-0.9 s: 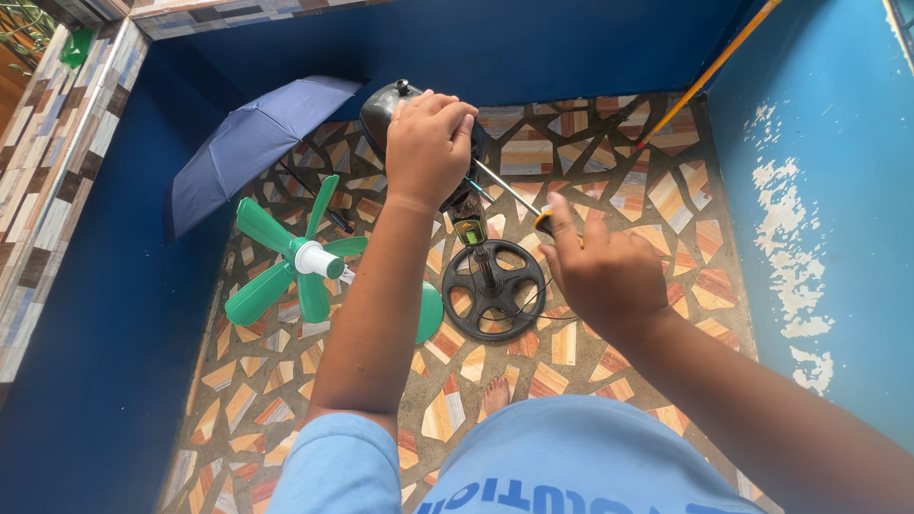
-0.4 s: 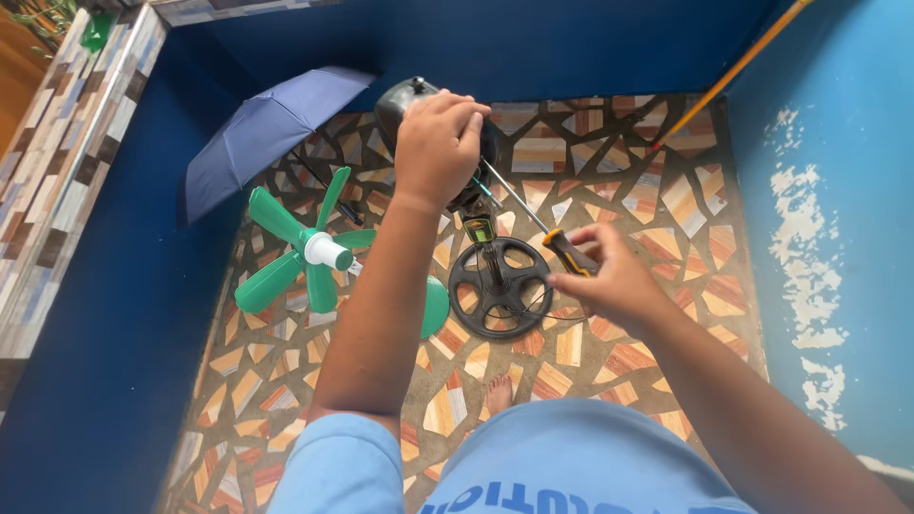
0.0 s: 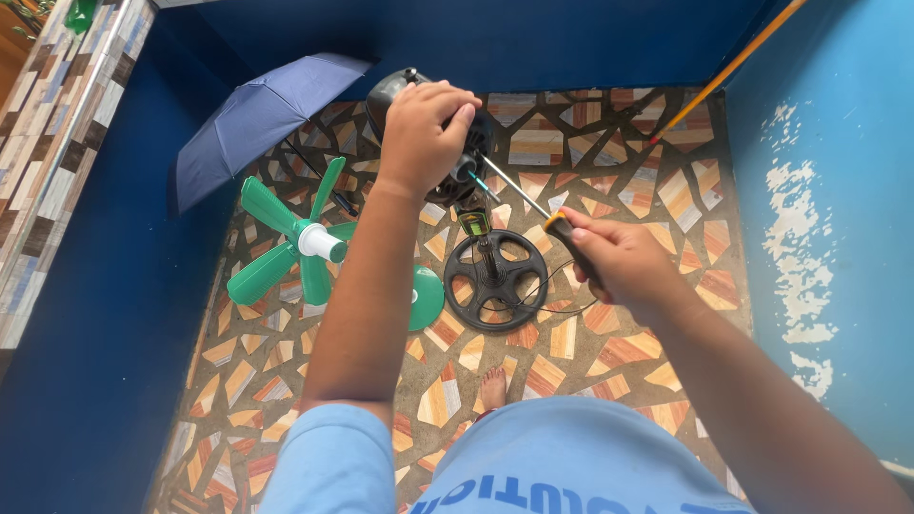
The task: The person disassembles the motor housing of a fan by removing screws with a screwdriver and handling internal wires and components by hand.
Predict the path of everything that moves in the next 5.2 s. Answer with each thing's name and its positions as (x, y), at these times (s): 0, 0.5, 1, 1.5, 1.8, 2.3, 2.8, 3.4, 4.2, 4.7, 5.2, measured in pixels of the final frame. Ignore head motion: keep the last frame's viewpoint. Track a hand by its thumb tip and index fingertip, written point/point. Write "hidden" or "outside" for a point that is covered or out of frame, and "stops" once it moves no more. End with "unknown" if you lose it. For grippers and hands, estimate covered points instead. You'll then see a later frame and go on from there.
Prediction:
screwdriver with black and yellow handle: (550, 218) (558, 227) (553, 210) (563, 221) (564, 223) (547, 221) (558, 220) (568, 248) (562, 226) stops
right hand: (582, 242)/(564, 225) (588, 262)/(582, 246) (585, 243)/(558, 216) (593, 245)/(574, 217) (609, 229)/(577, 229) (583, 236)/(566, 215) (579, 251)/(569, 228) (588, 267)/(583, 247) (580, 254)/(581, 225) stops

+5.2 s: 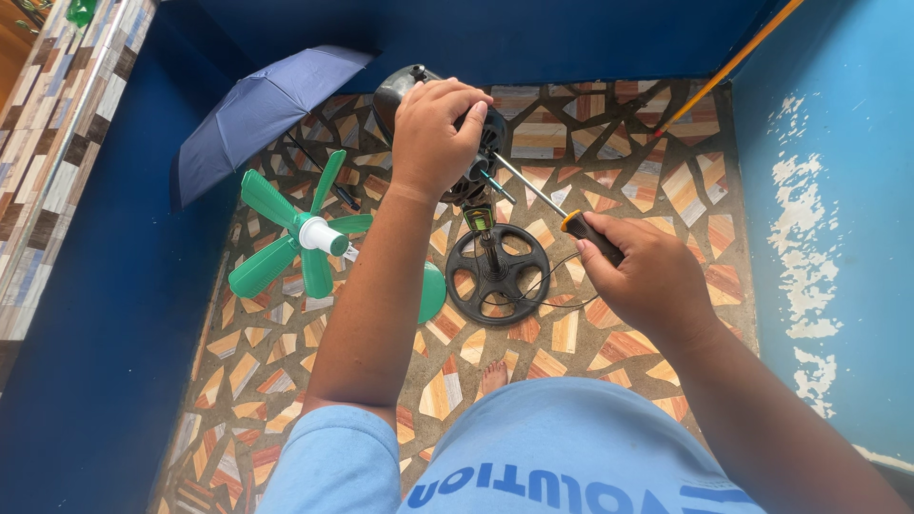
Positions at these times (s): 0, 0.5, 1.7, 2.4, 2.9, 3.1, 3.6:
screwdriver with black and yellow handle: (566, 217) (566, 216) (561, 212) (567, 209) (560, 211) (564, 214) (666, 244)
left hand: (480, 104)/(487, 106) (480, 105)/(487, 106) (482, 101)/(485, 102) (480, 102)/(484, 103) (479, 103)/(484, 103) (477, 101)/(482, 101) (491, 108)/(486, 84)
right hand: (584, 246)/(585, 217) (584, 247)/(585, 218) (586, 240)/(583, 211) (582, 232)/(583, 210) (594, 238)/(581, 204) (578, 237)/(577, 219) (708, 277)/(678, 256)

